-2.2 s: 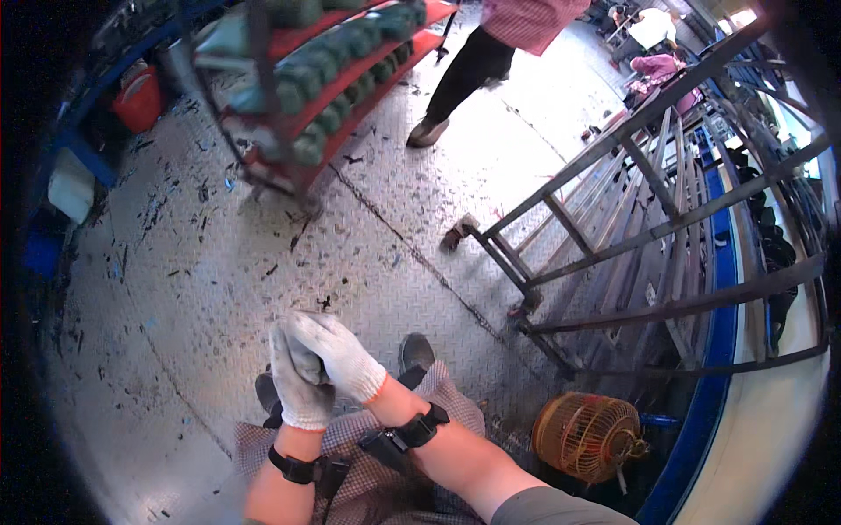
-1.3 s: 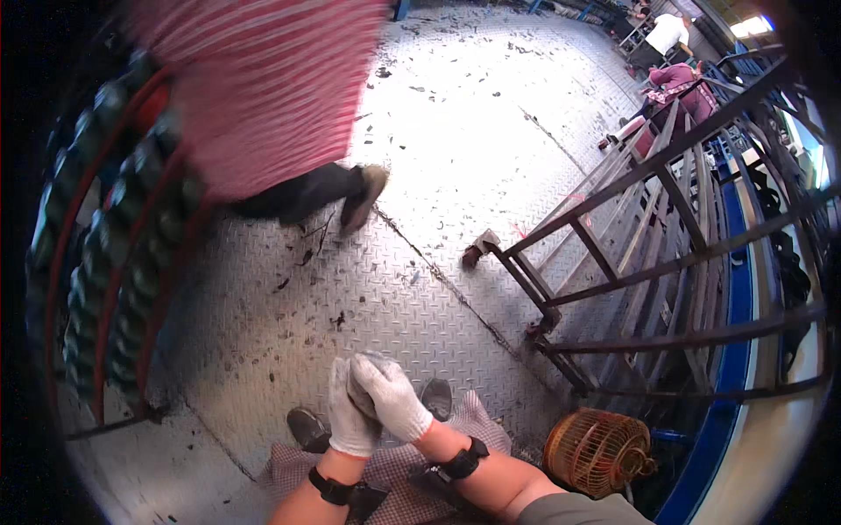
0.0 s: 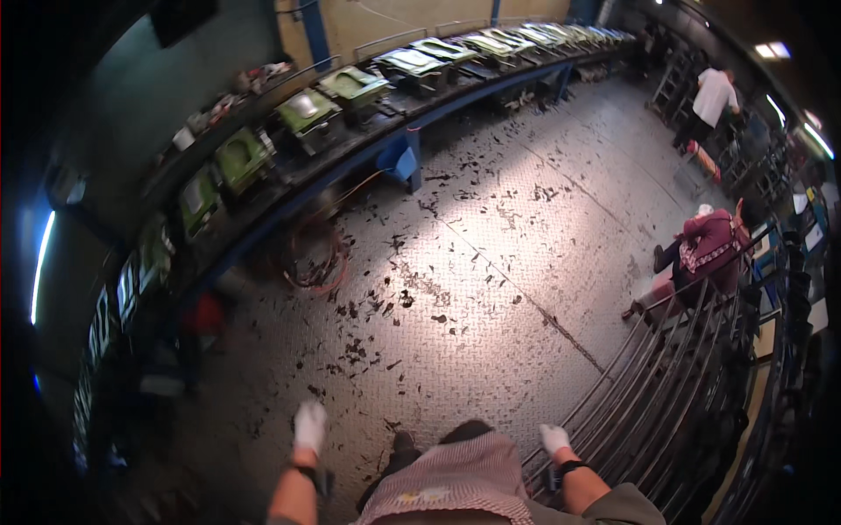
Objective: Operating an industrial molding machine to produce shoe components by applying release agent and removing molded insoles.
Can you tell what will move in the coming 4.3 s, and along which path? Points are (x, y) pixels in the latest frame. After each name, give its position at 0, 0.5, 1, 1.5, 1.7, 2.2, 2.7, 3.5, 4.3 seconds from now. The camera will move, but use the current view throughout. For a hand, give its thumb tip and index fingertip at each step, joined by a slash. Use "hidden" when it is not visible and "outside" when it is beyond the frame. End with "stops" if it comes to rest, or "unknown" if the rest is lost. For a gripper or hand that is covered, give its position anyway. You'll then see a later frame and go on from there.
left hand: (319, 408)/(317, 408) (404, 291)/(407, 296) (511, 94)/(506, 94) (561, 86)/(558, 89) (582, 67)/(580, 69) (599, 54)/(597, 54) (595, 45)/(591, 42) (589, 48)/(580, 49) (585, 42)/(584, 41)
right hand: (541, 426)/(539, 432) (576, 286)/(574, 295) (602, 247)/(600, 253) (616, 109)/(618, 116) (616, 118)/(620, 126) (614, 80)/(617, 84) (576, 40)/(575, 38) (573, 32)/(572, 34) (584, 41)/(584, 41)

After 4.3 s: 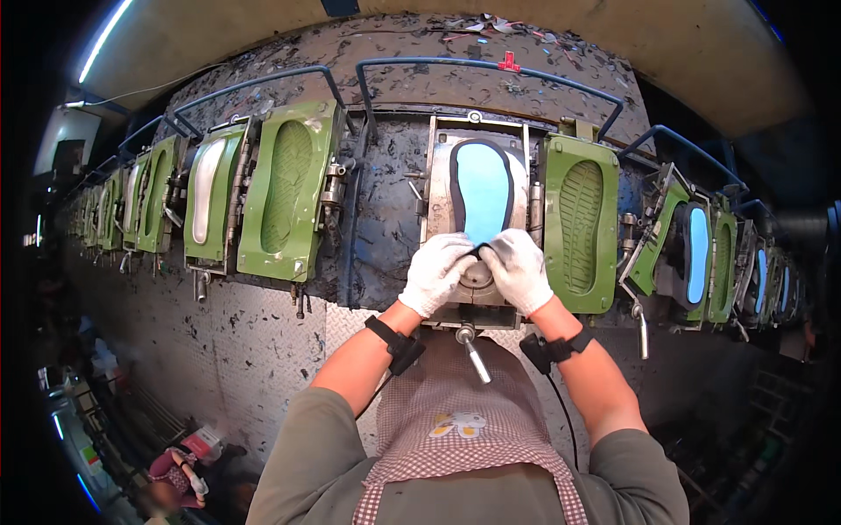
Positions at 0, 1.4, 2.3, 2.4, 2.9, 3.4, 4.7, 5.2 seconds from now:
blue insole with black rim: (482, 201) (481, 198) (478, 208) (478, 208) (495, 206) (504, 218) stops
hinged green mold frame: (656, 234) (656, 234) (656, 234) (656, 234) (656, 234) (656, 234) (678, 258) (677, 257)
metal clamp lever: (474, 358) (474, 358) (478, 344) (489, 339) (494, 342) (510, 339) hidden hidden
left hand: (471, 265)/(472, 250) (478, 290)/(487, 277) (370, 156)/(384, 160) (382, 177)/(405, 187) (482, 276)/(484, 250) (576, 331)/(597, 306) (666, 304)/(668, 268) (674, 288)/(673, 280)
right hand: (485, 252)/(490, 249) (482, 155)/(492, 143) (484, 352)/(482, 349) (486, 350)/(486, 347) (498, 353)/(499, 333) (674, 238)/(674, 229) (675, 269)/(680, 247) (681, 276)/(680, 280)

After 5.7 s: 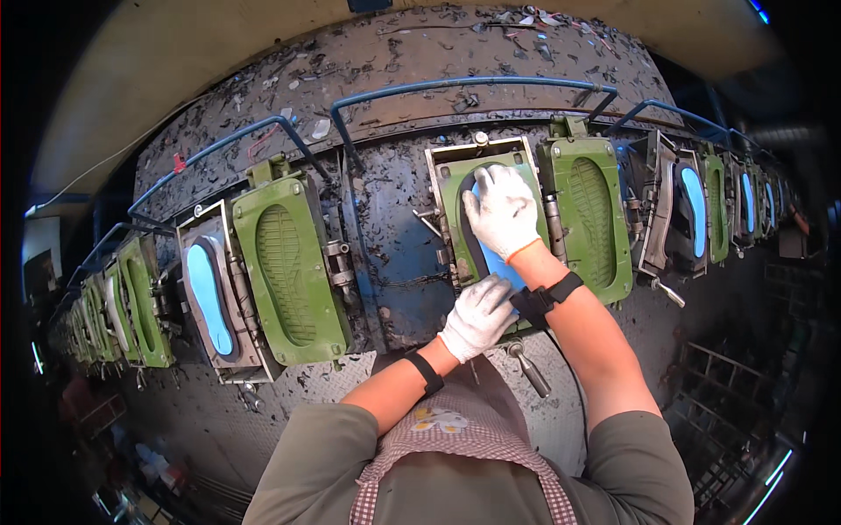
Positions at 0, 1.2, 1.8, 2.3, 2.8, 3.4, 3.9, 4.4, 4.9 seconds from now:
hinged silver mold frame: (657, 205) (657, 205) (657, 205) (657, 205) (678, 217) stops
metal clamp lever: (530, 371) (528, 347) (534, 349) (534, 349) (534, 349) hidden hidden hidden hidden
left hand: (511, 319)/(513, 301) (369, 220)/(375, 218) (363, 259)/(370, 255) (663, 310)/(680, 294) (666, 271)/(638, 248) (674, 262)/(677, 235) (682, 249)/(681, 243) (685, 270)/(689, 256) (686, 269)/(690, 250)
right hand: (469, 194)/(484, 180) (530, 356)/(531, 334) (671, 267)/(675, 260) (664, 186)/(660, 181) (670, 187)/(661, 175) (685, 224)/(683, 203) (690, 245)/(691, 240) (669, 189)/(668, 177) (703, 241)/(700, 227)

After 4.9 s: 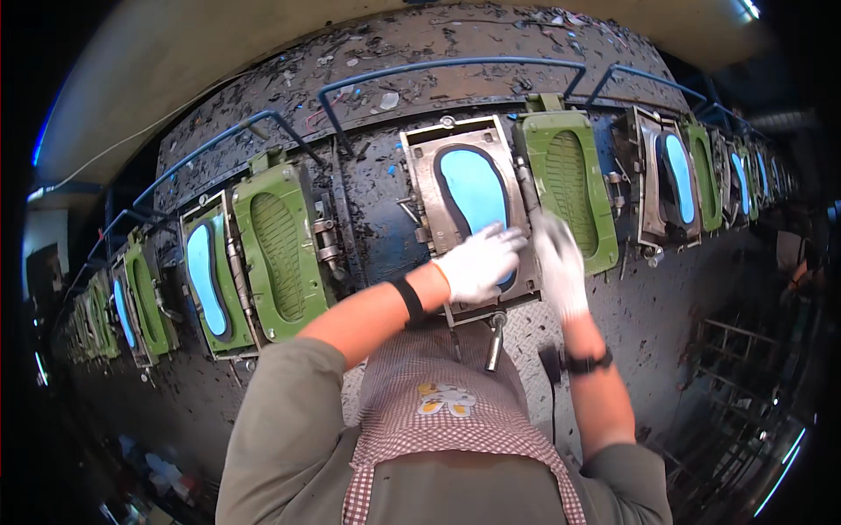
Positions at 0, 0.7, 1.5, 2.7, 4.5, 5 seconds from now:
blue insole with black rim: (478, 210) (504, 217) stops
hinged silver mold frame: (649, 177) (649, 177) (649, 177) (672, 193) (681, 194) (681, 194)
metal clamp lever: (495, 345) (523, 319) (552, 319) (552, 319) (552, 319) hidden
metal clamp lever: hidden hidden (648, 267) (648, 267) (691, 272) (704, 267)
left hand: (508, 290)/(520, 262) (391, 188)/(403, 187) (383, 232)/(361, 222) (673, 239)/(663, 205) (664, 192)/(650, 175) (590, 228)/(580, 222)
right hand: (535, 248)/(542, 226) (524, 329)/(520, 320) (675, 187)/(675, 181) (678, 212)/(678, 190) (693, 276)/(693, 273) (719, 250)/(717, 241)

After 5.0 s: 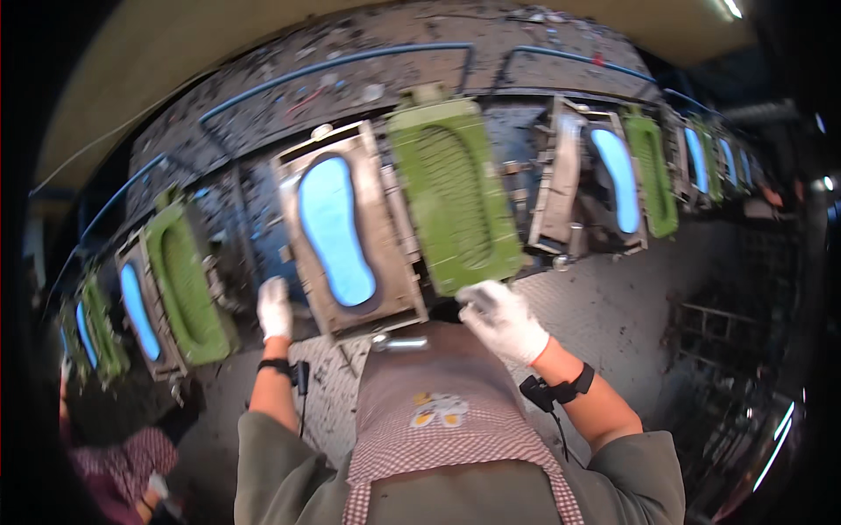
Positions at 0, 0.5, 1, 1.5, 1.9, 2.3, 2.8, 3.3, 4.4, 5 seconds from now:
blue insole with black rim: (618, 179) (632, 187) (641, 200) (648, 200) (656, 190) (656, 199) (644, 202) stops
blue insole with black rim: (696, 160) (696, 160) (696, 160) (696, 160) (696, 160) (696, 160) (696, 160) (696, 160) (696, 160) (735, 179)
hinged silver mold frame: (560, 179) (587, 186) (619, 202) (627, 200) stops
metal clamp lever: (570, 247) (570, 247) (570, 247) (570, 247) (570, 247) (570, 247) (570, 247) (648, 284) (664, 280) (664, 280)
left hand: (292, 277)/(290, 270) (592, 274)/(582, 231) (616, 268)/(579, 242) (616, 254)/(622, 222) (626, 244)/(625, 230) (629, 262)/(635, 241) (628, 256)/(632, 241) (628, 262)/(643, 237) (613, 175)/(604, 159) (649, 183)/(645, 158)
right hand: (482, 309)/(482, 293) (612, 175)/(610, 172) (617, 167)/(613, 164) (628, 200)/(623, 179) (634, 232)/(635, 230) (620, 179)/(619, 167) (601, 162)/(600, 153) (628, 283)/(625, 297) (687, 268)/(677, 266) (700, 173)/(698, 171)

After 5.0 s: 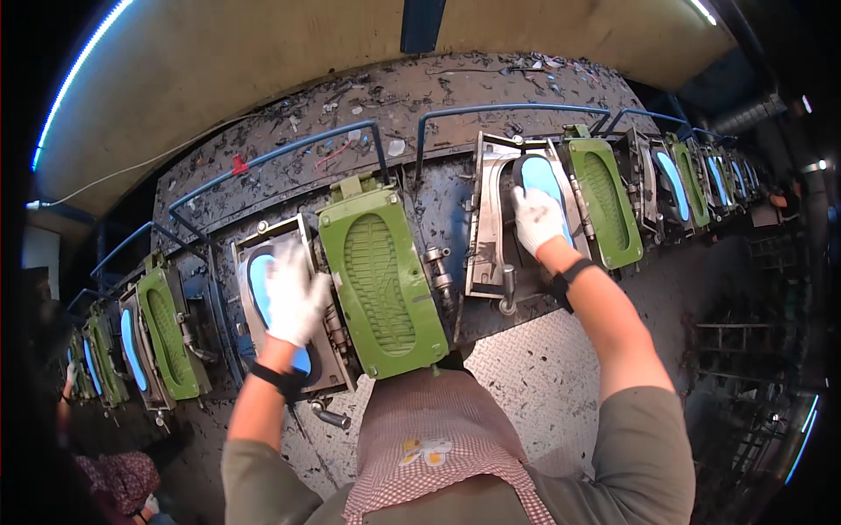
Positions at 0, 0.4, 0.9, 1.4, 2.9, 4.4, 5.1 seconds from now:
blue insole with black rim: (544, 197) (536, 207) (562, 205) (550, 200) (556, 208) stops
hinged silver mold frame: (491, 217) (484, 214) (536, 216) (546, 215) stops
metal clamp lever: (509, 289) (509, 289) (509, 289) (509, 289) (576, 302) (623, 277) (623, 277)
left hand: (327, 280)/(309, 249) (496, 275)/(452, 251) (545, 281)/(488, 261) (544, 260)/(541, 247) (494, 195)/(481, 184) (649, 226)/(622, 216) (663, 226)/(664, 204)
right hand: (522, 203)/(520, 199) (510, 191)/(512, 185) (541, 206)/(542, 174) (553, 251)/(552, 244) (570, 313)/(570, 310) (640, 163)/(637, 161) (668, 211)/(663, 197)

